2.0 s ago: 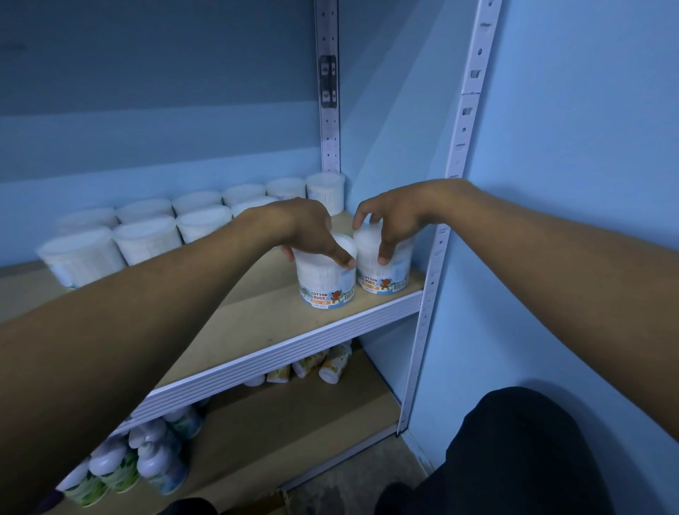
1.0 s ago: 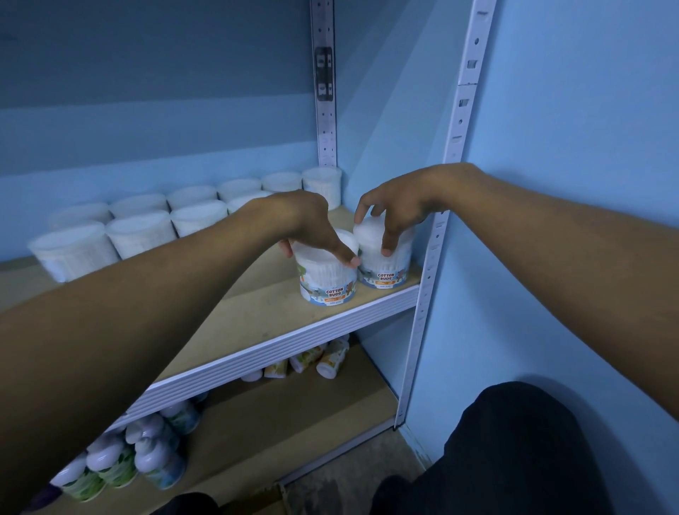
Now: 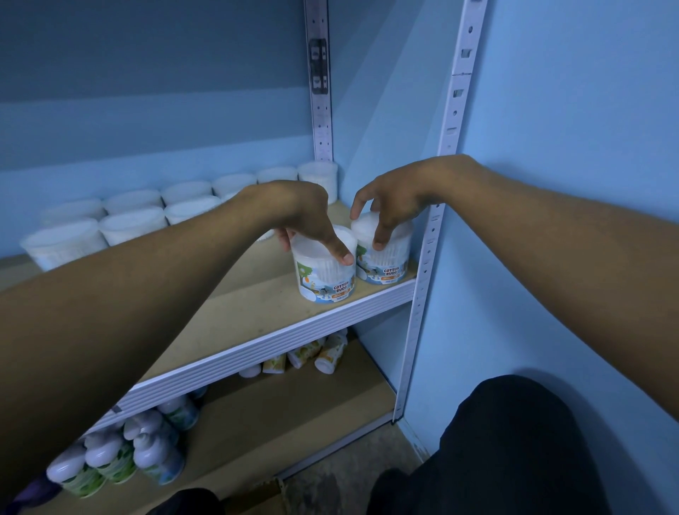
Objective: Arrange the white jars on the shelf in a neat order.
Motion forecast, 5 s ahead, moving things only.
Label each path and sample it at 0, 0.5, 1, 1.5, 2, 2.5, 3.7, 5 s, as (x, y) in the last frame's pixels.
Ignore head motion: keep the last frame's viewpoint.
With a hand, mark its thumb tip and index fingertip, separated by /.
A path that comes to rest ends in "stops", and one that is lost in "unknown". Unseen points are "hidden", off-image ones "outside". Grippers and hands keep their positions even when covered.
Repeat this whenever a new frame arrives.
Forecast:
white cotton bud jar: (382, 248) (373, 249) (284, 301) stops
white cotton bud jar: (265, 234) (265, 234) (265, 234) (265, 234) (255, 219) (258, 221) (260, 246) (254, 268)
white cotton bud jar: (192, 209) (192, 209) (192, 209) (192, 209) (166, 216) (173, 219) (156, 255) (107, 309)
left hand: (354, 261)/(319, 229) (354, 260)/(321, 230) (290, 220)/(275, 210) (205, 226)/(199, 194) (223, 223)/(209, 207) (213, 228)/(209, 192) (213, 255)/(201, 223) (179, 295)/(180, 243)
right hand: (372, 248)/(351, 219) (371, 248)/(351, 218) (316, 221)/(315, 197) (253, 218)/(254, 191) (225, 221)/(227, 186) (232, 221)/(222, 191) (230, 246)/(216, 210) (209, 266)/(225, 237)

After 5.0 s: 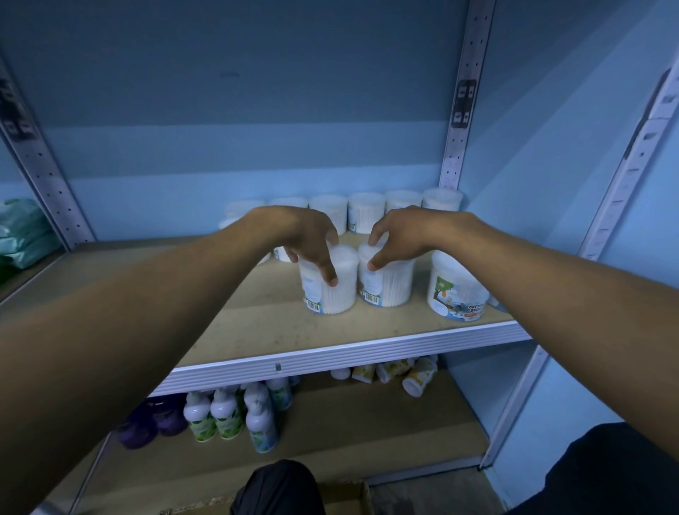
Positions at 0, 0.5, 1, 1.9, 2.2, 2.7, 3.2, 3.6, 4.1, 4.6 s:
white cotton bud jar: (385, 276) (389, 281) (388, 283) (396, 286) (398, 287) (400, 288) stops
white cotton bud jar: (329, 281) (329, 286) (330, 288) (336, 293) stops
left hand: (340, 285)/(335, 244) (354, 285)/(325, 244) (352, 282)/(332, 253) (363, 287)/(339, 258) (356, 285)/(348, 247) (370, 283)/(337, 258) (363, 294)/(347, 260) (367, 292)/(345, 261) (368, 292)/(342, 260) (364, 300)/(343, 264)
right hand: (365, 266)/(373, 244) (392, 278)/(368, 251) (375, 279)/(367, 248) (388, 282)/(370, 255) (380, 278)/(370, 247) (390, 284)/(372, 256) (389, 286)/(373, 256) (392, 290)/(373, 259) stops

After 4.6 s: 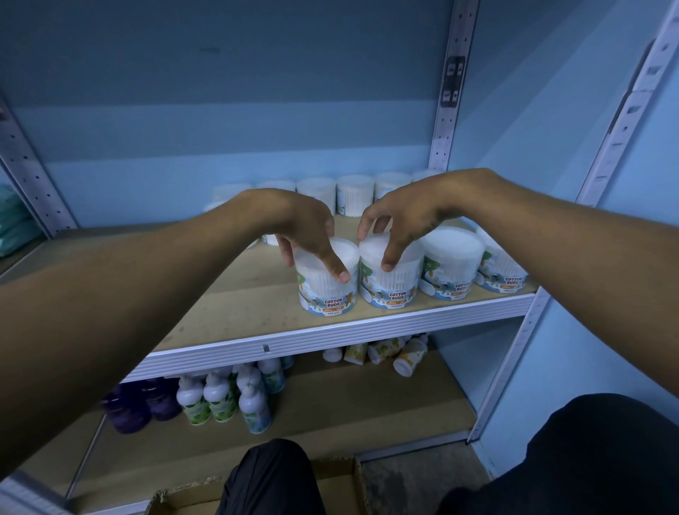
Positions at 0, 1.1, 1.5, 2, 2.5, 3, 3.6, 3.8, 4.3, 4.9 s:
white cotton bud jar: (389, 273) (373, 285) stops
white cotton bud jar: (247, 240) (247, 240) (270, 213) (270, 218) (264, 231) (239, 263) (227, 291) (223, 294) (219, 293) (226, 295)
white cotton bud jar: (212, 208) (212, 208) (217, 209) (215, 215) (203, 234) (149, 279) (102, 324) (99, 326) (106, 319) (101, 325)
left hand: (350, 280)/(330, 246) (249, 213)/(244, 188) (241, 217)/(233, 188) (244, 225)/(238, 197) (237, 237)/(229, 207) (210, 244)/(202, 231) (196, 267)/(186, 251) (194, 273)/(181, 247) (186, 285)/(161, 272) (203, 275)/(194, 232)
right hand: (382, 271)/(360, 240) (282, 216)/(285, 192) (257, 217)/(259, 187) (265, 221)/(253, 197) (255, 235)/(245, 207) (223, 250)/(218, 227) (223, 283)/(218, 208) (209, 284)/(209, 202) (218, 278)/(251, 245) (217, 286)/(238, 246)

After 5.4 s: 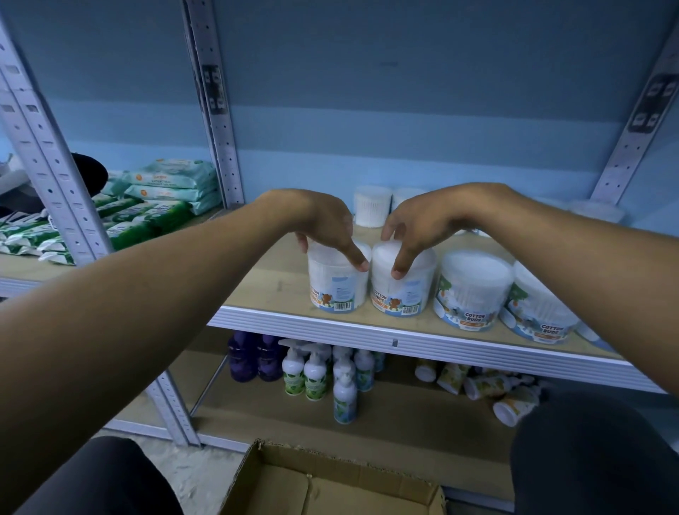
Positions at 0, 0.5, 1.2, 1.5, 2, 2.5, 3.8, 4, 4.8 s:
white cotton bud jar: (402, 279) (403, 280) (403, 283) (403, 284) (403, 283) (402, 283) (401, 304) stops
white cotton bud jar: (596, 211) (596, 211) (596, 211) (596, 211) (596, 211) (596, 211) (596, 211) (596, 211) (588, 227)
white cotton bud jar: (552, 203) (552, 203) (552, 203) (552, 203) (552, 203) (552, 203) (552, 203) (552, 203) (538, 221)
left hand: (369, 264)/(348, 240) (361, 269)/(361, 233) (363, 267)/(362, 230) (359, 268)/(357, 236) (354, 266)/(360, 227) (352, 264)/(359, 239) (540, 230)/(536, 211) (558, 222)/(558, 202) (566, 214)/(565, 192)
right hand: (390, 278)/(386, 242) (388, 269)/(389, 239) (391, 274)/(382, 239) (391, 279)/(380, 245) (394, 273)/(384, 233) (392, 282)/(381, 242) (586, 233)/(588, 226) (588, 220)/(595, 209) (571, 214)/(578, 192)

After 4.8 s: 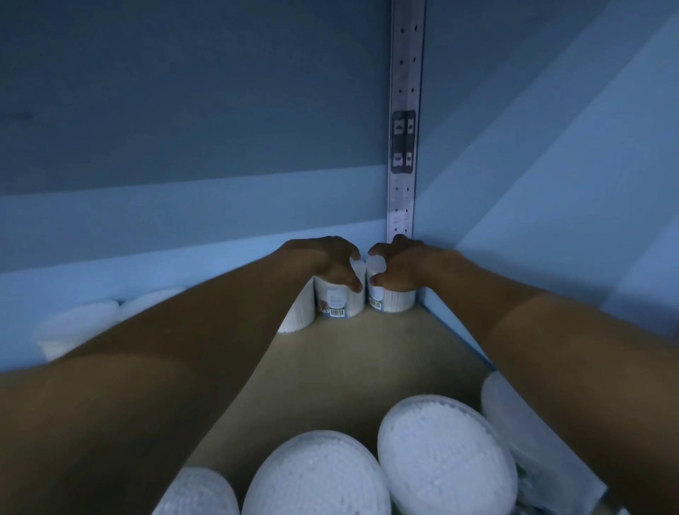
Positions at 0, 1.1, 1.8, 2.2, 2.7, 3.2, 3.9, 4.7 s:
white cotton bud jar: (392, 287) (400, 297) (413, 323) (417, 332) (419, 331) (423, 337) (426, 341) (427, 341)
white cotton bud jar: (341, 292) (343, 301) (348, 330) (348, 341) (347, 337) (353, 352) stops
left hand: (363, 282)/(358, 249) (351, 300)/(362, 261) (369, 331)/(358, 285) (380, 341)/(355, 295) (371, 336)/(357, 276) (390, 347)/(344, 310) (380, 357)/(354, 308) (389, 354)/(349, 309)
right hand: (369, 278)/(371, 245) (382, 290)/(373, 257) (391, 316)/(379, 282) (402, 325)/(379, 291) (390, 316)/(393, 275) (418, 341)/(387, 285) (413, 340)/(392, 301) (415, 345)/(388, 297)

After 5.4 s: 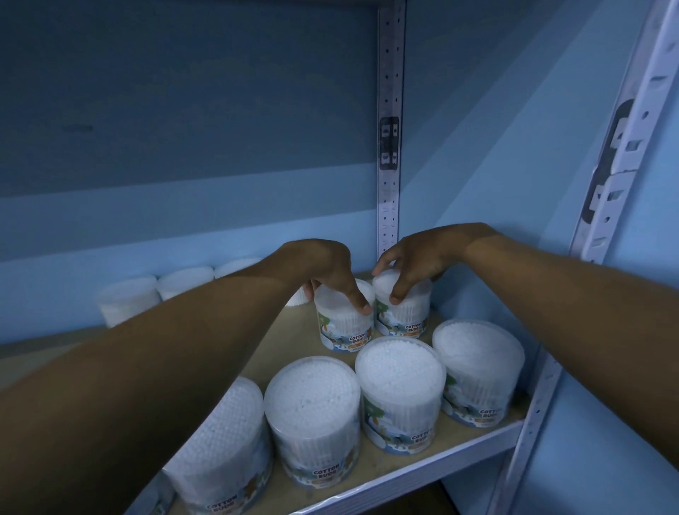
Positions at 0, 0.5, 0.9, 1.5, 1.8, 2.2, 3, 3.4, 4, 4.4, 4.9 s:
white cotton bud jar: (402, 304) (408, 308) (417, 309) (423, 313) (425, 315) (427, 315) (419, 319) (419, 319) hidden hidden hidden
white cotton bud jar: (345, 316) (349, 324) (354, 324) (359, 328) (360, 329) stops
white cotton bud jar: (298, 297) (298, 297) (298, 297) (298, 297) (298, 297) (298, 297) (298, 297) (298, 297) (293, 281) (293, 281) (296, 291)
white cotton bud jar: (237, 267) (237, 267) (237, 267) (237, 267) (237, 267) (237, 267) (237, 267) (237, 267) (234, 290) (235, 290) (234, 300)
left hand: (369, 311)/(343, 286) (379, 319)/(347, 294) (388, 316)/(351, 297) (393, 321)/(354, 301) (395, 325)/(355, 304) (396, 328)/(355, 305) (295, 294)/(277, 276) (258, 282)/(255, 254) (261, 284)/(259, 253) (261, 283)/(260, 256) (259, 294)/(260, 263)
right hand: (389, 303)/(372, 275) (396, 309)/(374, 280) (406, 317)/(381, 285) (414, 324)/(389, 292) (417, 325)/(390, 293) (419, 327)/(392, 293) (328, 291)/(321, 264) (287, 284)/(287, 253) (268, 280)/(269, 252) (271, 279)/(269, 252) (273, 290)/(269, 257)

